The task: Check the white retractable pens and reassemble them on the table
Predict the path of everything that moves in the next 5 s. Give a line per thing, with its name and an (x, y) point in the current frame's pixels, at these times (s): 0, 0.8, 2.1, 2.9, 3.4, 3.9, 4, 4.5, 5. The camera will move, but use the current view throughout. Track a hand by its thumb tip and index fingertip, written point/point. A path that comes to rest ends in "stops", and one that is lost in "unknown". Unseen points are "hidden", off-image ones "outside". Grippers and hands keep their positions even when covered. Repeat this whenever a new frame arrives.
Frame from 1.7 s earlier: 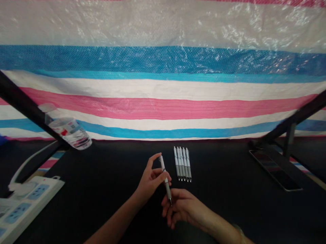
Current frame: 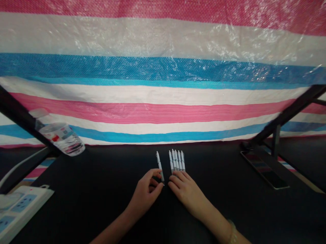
white retractable pen with gray grip: (172, 166) (183, 171) (159, 185) (156, 187) (157, 187) (158, 191) (158, 191) (158, 188) (152, 185)
left hand: (163, 184)/(164, 173) (161, 186)/(169, 181) (157, 172)/(155, 176) (152, 171)/(155, 171) (152, 171)/(155, 172) (153, 171)/(155, 171) (153, 171)/(156, 172) (154, 171)/(152, 174) (139, 160)/(140, 161)
right hand: (171, 187)/(168, 187) (190, 175)/(194, 177) (162, 198)/(160, 206) (162, 199)/(162, 207) (162, 202)/(160, 209) (163, 200)/(160, 211) (161, 205)/(162, 211) (161, 210)/(168, 207) (160, 217)/(167, 209)

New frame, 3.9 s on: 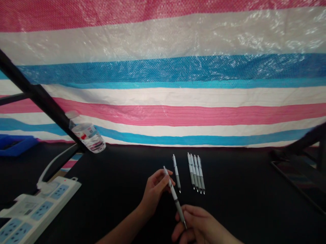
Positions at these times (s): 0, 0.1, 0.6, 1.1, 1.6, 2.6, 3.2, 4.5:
white retractable pen with gray grip: (175, 197) (175, 197) (174, 193) (168, 189) (174, 195) (175, 189) (174, 188) (174, 196)
left hand: (170, 175)/(172, 175) (170, 175)/(172, 175) (171, 175)/(169, 177) (156, 162)/(157, 163) (169, 174)/(169, 173) (170, 175)/(170, 173) (169, 175)/(170, 174) (175, 181)/(172, 170)
right hand: (182, 208)/(177, 218) (179, 213)/(180, 219) (179, 219)/(185, 215) (179, 226)/(185, 218) (179, 221)/(186, 217) (186, 201)/(181, 212) (185, 201)/(181, 215) (184, 197)/(179, 206)

